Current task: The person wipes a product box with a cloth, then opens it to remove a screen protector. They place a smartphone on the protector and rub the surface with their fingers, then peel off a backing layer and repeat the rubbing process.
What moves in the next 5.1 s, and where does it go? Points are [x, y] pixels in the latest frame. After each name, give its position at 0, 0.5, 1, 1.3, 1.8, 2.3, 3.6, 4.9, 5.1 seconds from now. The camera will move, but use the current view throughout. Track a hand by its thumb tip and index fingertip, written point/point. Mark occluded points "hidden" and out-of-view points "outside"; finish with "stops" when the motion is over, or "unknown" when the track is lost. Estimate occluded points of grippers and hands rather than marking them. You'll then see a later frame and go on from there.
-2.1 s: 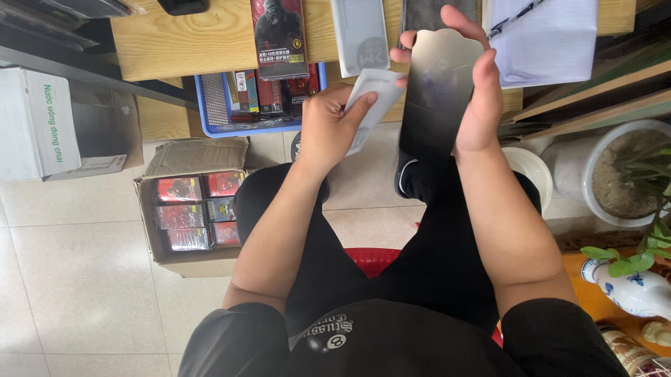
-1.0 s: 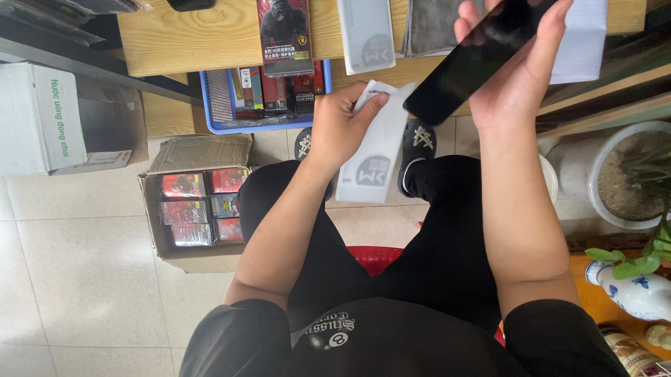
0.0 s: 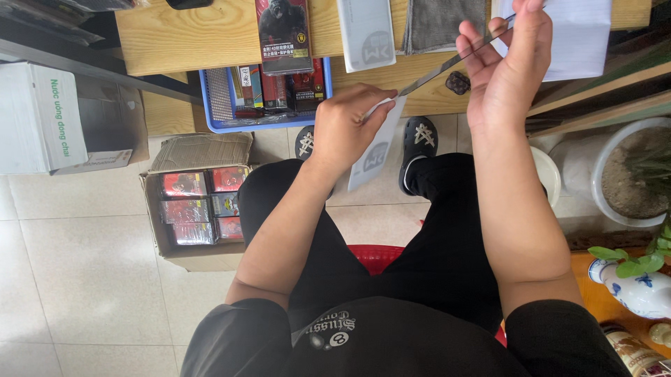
black glass screen protector: [457, 58] [453, 66] [450, 62] [444, 66] [418, 84] hidden hidden hidden hidden
white paper sleeve with round logo: [375, 142] [383, 153] [392, 166] [395, 173] [401, 165] [384, 144] [380, 120] [369, 73] [397, 93]
left hand: [390, 102]/[393, 95] [402, 110]/[396, 114] [410, 117]/[417, 118] [410, 120]/[421, 116] [403, 112]/[413, 111] [376, 91]/[387, 86] [388, 102]/[390, 86] [354, 66]/[354, 75] [384, 88]/[378, 88]
right hand: [539, 2]/[513, 11] [473, 21]/[502, 12] [539, 9]/outside [531, 7]/outside [467, 35]/[426, 16] [424, 73]/[383, 73] [390, 89]/[390, 64] [372, 96]/[357, 95] [416, 53]/[395, 67]

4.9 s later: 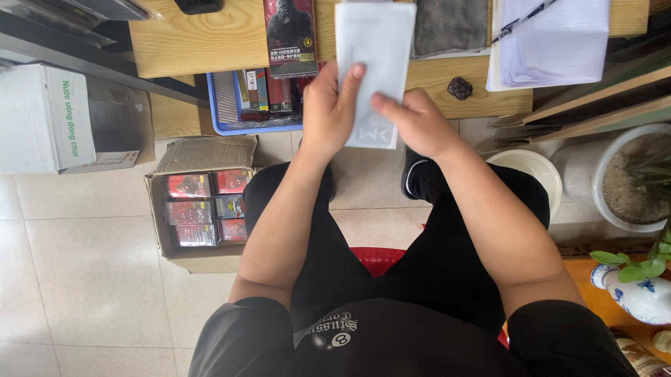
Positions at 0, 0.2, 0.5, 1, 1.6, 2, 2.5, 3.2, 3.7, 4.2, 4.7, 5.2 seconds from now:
white paper sleeve with round logo: [373, 75] [401, 96] [405, 113] [342, 81] [345, 74] [330, 29] [287, 13] stops
white paper sleeve with round logo: [374, 22] [374, 22] [374, 22] [374, 22] [374, 22] [374, 22] [374, 22] [374, 22] [374, 22] [402, 22] [345, 83] [363, 87]
left hand: [359, 68]/[358, 78] [387, 90]/[382, 91] [395, 103]/[381, 117] [322, 55]/[327, 80] [298, 43]/[304, 36] [320, 58]/[308, 24] [290, 46]/[277, 20] [347, 43]/[330, 72] [365, 63]/[366, 79] [374, 78]/[369, 94] [301, 37]/[365, 9] [319, 51]/[403, 56]
right hand: [376, 98]/[362, 97] [420, 57]/[399, 70] [455, 21]/[438, 59] [355, 117]/[349, 125] [357, 107]/[359, 124] [357, 99]/[366, 112] [365, 94]/[379, 114] [439, 64]/[462, 83] [402, 60]/[408, 83] [399, 55]/[396, 61] [366, 119]/[360, 133] [364, 129]/[357, 126]

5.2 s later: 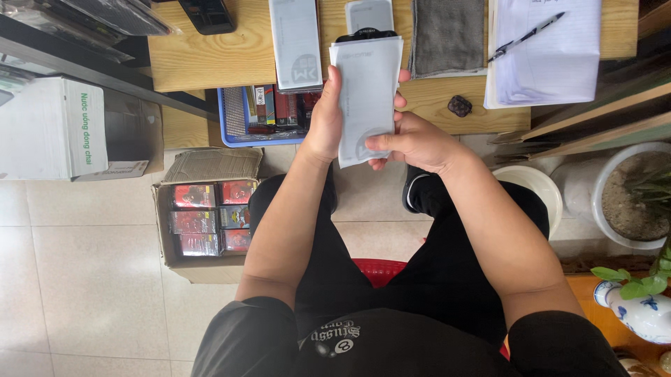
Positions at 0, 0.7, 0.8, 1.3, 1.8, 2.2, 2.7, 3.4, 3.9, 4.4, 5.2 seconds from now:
white paper sleeve with round logo: [366, 101] [364, 104] [375, 110] [401, 142] [413, 155] [420, 170] [396, 135] [393, 134] [394, 135] [393, 135] [388, 162]
black glass screen protector: [367, 36] [364, 30] [381, 39] [421, 73] [438, 80] [509, 69] [467, 103] [449, 113] [451, 117] [452, 119] [415, 139]
left hand: [326, 69]/[404, 75] [331, 66]/[398, 77] [347, 70]/[408, 75] [379, 94]/[441, 106] [392, 110]/[455, 123] [427, 147]/[459, 159] [399, 103]/[419, 111] [393, 99]/[421, 85] [395, 103]/[426, 99] [395, 104]/[426, 101] [381, 104]/[445, 110]
right hand: [367, 142]/[360, 139] [402, 104]/[394, 93] [422, 79]/[403, 67] [465, 64]/[416, 42] [490, 54]/[441, 34] [604, 16]/[509, 4] [537, 47]/[481, 32] [502, 71]/[455, 52] [507, 75]/[459, 55] [512, 82]/[462, 60] [471, 83]/[427, 70]

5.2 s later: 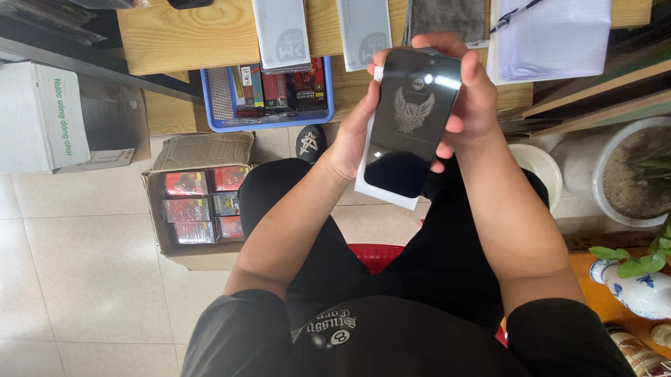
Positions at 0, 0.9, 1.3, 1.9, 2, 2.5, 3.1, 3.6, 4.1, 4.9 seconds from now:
white paper sleeve with round logo: [380, 152] [337, 109] [320, 102] [292, 91] [296, 93] [343, 108] [329, 104] [309, 96] [299, 88] [340, 109]
black glass screen protector: [410, 123] [371, 96] [346, 82] [316, 71] [323, 74] [378, 103] [362, 91] [337, 77] [328, 72] [375, 98]
left hand: [372, 83]/[444, 88] [335, 56]/[392, 49] [302, 45]/[356, 28] [270, 34]/[338, 25] [276, 37]/[351, 35] [348, 58]/[402, 67] [322, 47]/[370, 34] [292, 36]/[358, 30] [282, 33]/[349, 25] [347, 56]/[391, 52]
right hand: [472, 57]/[423, 43] [397, 118]/[368, 56] [363, 153]/[331, 101] [347, 194]/[311, 152] [352, 183]/[321, 133] [405, 101]/[400, 28] [365, 148]/[340, 86] [346, 179]/[314, 129] [337, 199]/[305, 156] [375, 143]/[344, 89]

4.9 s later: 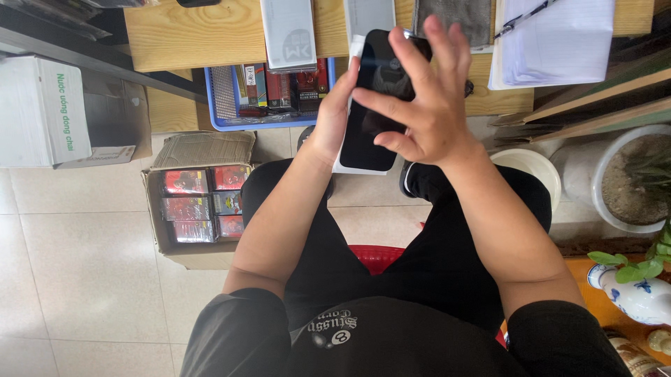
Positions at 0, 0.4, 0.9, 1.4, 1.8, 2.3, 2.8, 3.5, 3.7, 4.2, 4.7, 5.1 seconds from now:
white paper sleeve with round logo: [347, 110] [357, 117] [334, 101] [334, 102] [357, 120] [359, 117] [357, 91] [349, 89] [349, 89] [331, 80] [296, 64] [337, 93]
black glass screen protector: [382, 101] [391, 111] [367, 86] [364, 85] [387, 106] [395, 114] [393, 111] [394, 111] [391, 113] [373, 102] [332, 83] [314, 76]
left hand: [355, 58]/[399, 55] [373, 69]/[414, 74] [335, 46]/[382, 54] [328, 47]/[388, 48] [369, 64]/[400, 60] [374, 70]/[417, 83] [363, 67]/[392, 61] [359, 73]/[383, 58] [357, 73]/[379, 56] [335, 62]/[358, 42] [291, 46]/[331, 45] [273, 34]/[322, 47]
right hand: [381, 145]/[351, 90] [416, 107]/[392, 50] [369, 159]/[349, 98] [359, 162]/[330, 109] [398, 125]/[369, 62] [433, 93]/[425, 19] [435, 103]/[432, 31] [438, 113]/[439, 53] [439, 126]/[436, 66] [435, 149]/[406, 86] [393, 181]/[360, 124] [381, 195]/[348, 142]

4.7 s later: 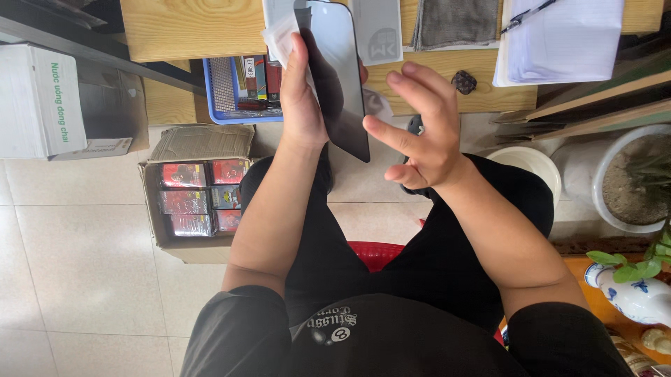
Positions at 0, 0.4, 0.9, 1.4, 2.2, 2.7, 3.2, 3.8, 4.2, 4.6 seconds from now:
white paper sleeve with round logo: [299, 58] [341, 88] [346, 83] [343, 104] [350, 108] [344, 105] [349, 102] [353, 98] [351, 93] [344, 94]
black glass screen protector: [335, 78] [317, 70] [317, 61] [337, 58] [354, 64] [336, 59] [351, 60] [370, 78] [361, 77] [356, 77]
left hand: [294, 38]/[336, 38] [276, 26]/[326, 40] [272, 25]/[320, 7] [287, 26]/[341, 9] [299, 32]/[325, 12] [283, 30]/[317, 11] [296, 30]/[322, 19] [318, 30]/[337, 18] [355, 36]/[351, 5] [356, 39]/[353, 7]
right hand: [397, 180]/[364, 121] [385, 194]/[351, 139] [387, 185]/[354, 134] [366, 184]/[344, 134] [379, 162]/[364, 108] [397, 149]/[385, 90] [388, 156]/[376, 95] [381, 161]/[364, 107] [402, 100]/[411, 108] [375, 177]/[357, 146]

